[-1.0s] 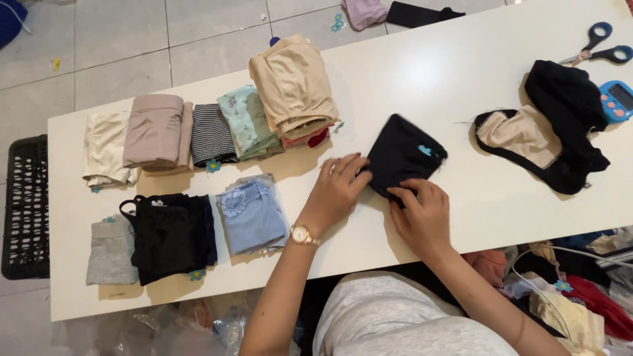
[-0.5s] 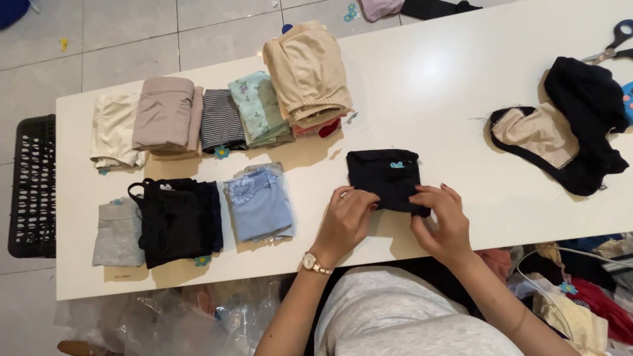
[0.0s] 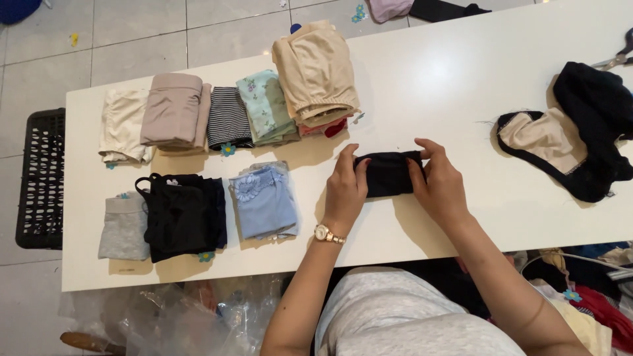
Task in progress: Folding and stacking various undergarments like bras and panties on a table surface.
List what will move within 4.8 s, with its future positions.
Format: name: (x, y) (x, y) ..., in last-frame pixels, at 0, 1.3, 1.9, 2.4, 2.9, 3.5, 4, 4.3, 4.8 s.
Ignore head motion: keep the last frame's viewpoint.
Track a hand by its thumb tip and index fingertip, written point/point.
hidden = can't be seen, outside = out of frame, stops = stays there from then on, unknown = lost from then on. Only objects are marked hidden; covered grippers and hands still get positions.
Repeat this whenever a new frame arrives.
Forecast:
folded black panties: (389, 174) (387, 172) (375, 177) (280, 208) (212, 207) (181, 201) (189, 205) stops
left hand: (364, 160)/(357, 146) (345, 206)/(331, 184) (347, 222)/(335, 206) (254, 228)/(248, 226) (172, 222)/(171, 213) (155, 231)/(106, 224) (165, 230)/(126, 220) (204, 213)/(179, 190) (207, 208)/(170, 185)
right hand: (413, 163)/(420, 144) (390, 174)/(394, 152) (374, 183)/(375, 174) (276, 217)/(273, 208) (195, 199)/(195, 201) (179, 192)/(170, 170) (185, 185)/(172, 163) (196, 177)/(189, 158) (352, 122)/(348, 104)

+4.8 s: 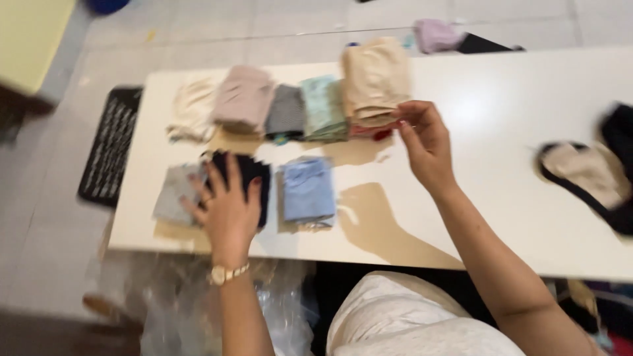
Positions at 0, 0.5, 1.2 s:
left hand: (259, 182)/(230, 157) (474, 210)/(478, 167) (461, 211)/(463, 177)
right hand: (403, 122)/(403, 105) outside outside

